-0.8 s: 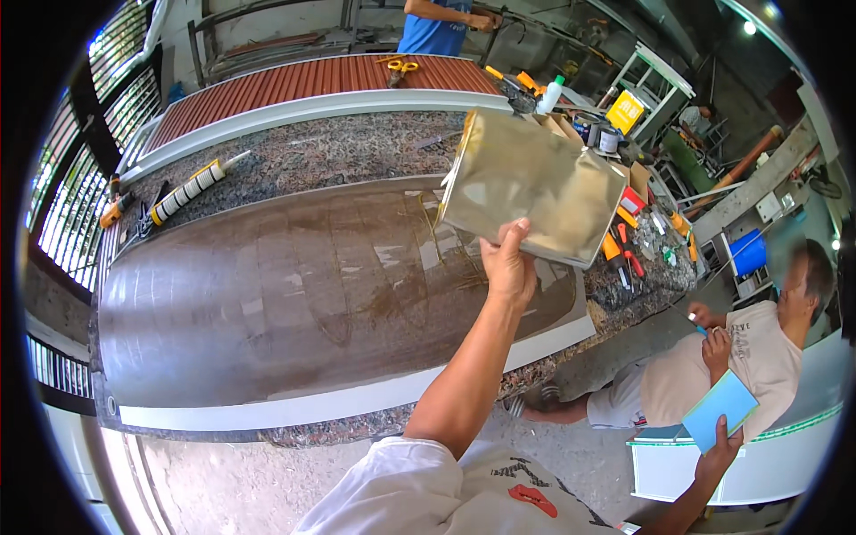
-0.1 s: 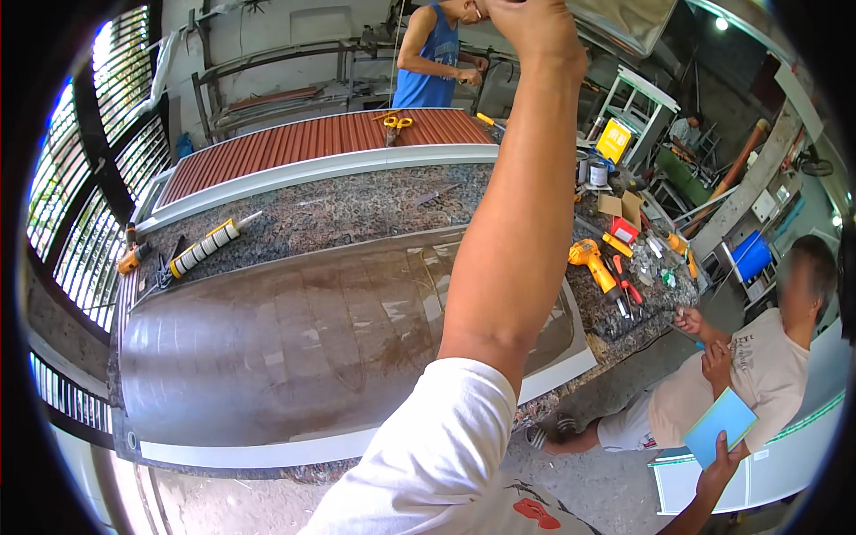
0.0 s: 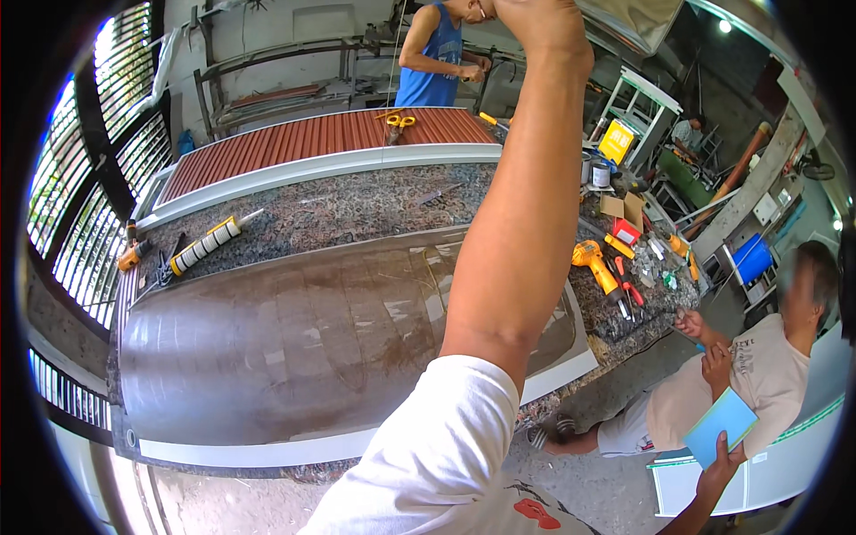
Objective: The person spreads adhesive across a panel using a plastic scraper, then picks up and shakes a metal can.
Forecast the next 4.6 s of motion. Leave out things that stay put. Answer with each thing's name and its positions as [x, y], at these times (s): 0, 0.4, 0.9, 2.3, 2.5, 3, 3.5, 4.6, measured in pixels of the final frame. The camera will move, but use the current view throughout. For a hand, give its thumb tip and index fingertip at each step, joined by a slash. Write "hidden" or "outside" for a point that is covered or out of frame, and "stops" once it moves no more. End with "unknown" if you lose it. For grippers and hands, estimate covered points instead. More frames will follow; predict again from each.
rectangular metal adhesive can: [622, 19] [548, 82] [540, 200] [590, 269] [586, 270] [585, 262] [587, 267] [570, 253]
light blue plastic scraper: [721, 428] [719, 433] [712, 428] [528, 218] [519, 222] [489, 193] [482, 215] [608, 18]
left hand: outside [551, 116]/[508, 87] [541, 252]/[507, 222] [576, 307]/[549, 278] [574, 306]/[545, 276] [574, 305]/[545, 276] [579, 308]/[548, 277] [555, 291]/[531, 258]
right hand: [727, 435]/[734, 427] [725, 437]/[729, 432] [718, 433]/[721, 425] [522, 199]/[533, 193] [516, 204]/[528, 200] [498, 181]/[494, 177] [492, 186]/[485, 191] outside

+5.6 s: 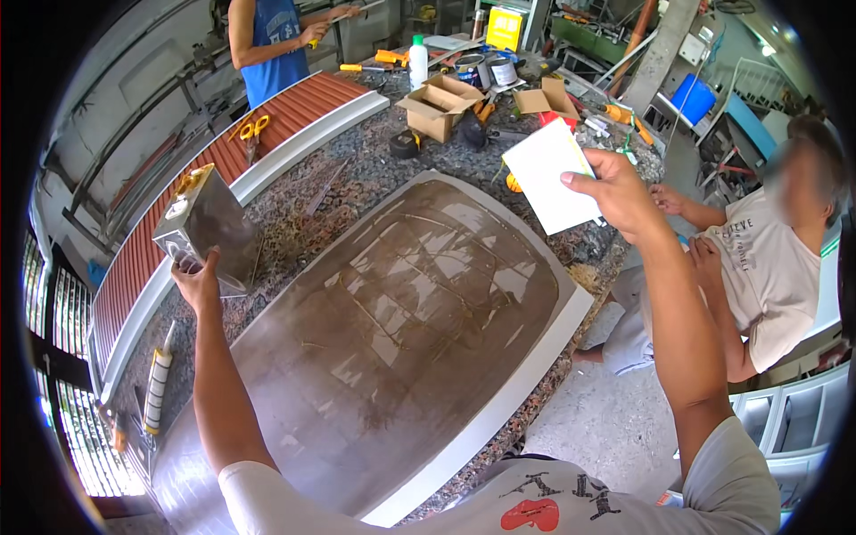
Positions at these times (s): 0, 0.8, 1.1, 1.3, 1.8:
light blue plastic scraper: [552, 177] [532, 159] [505, 170] [486, 166] [447, 176]
left hand: [212, 252]/[182, 259] [290, 478]/[250, 471] [320, 444]/[295, 421] [316, 422]/[301, 401] [335, 425]/[324, 404]
right hand: [566, 180]/[558, 164] [549, 161]/[541, 151] [521, 167]/[511, 159] [503, 167]/[495, 161] [449, 175]/[449, 165]

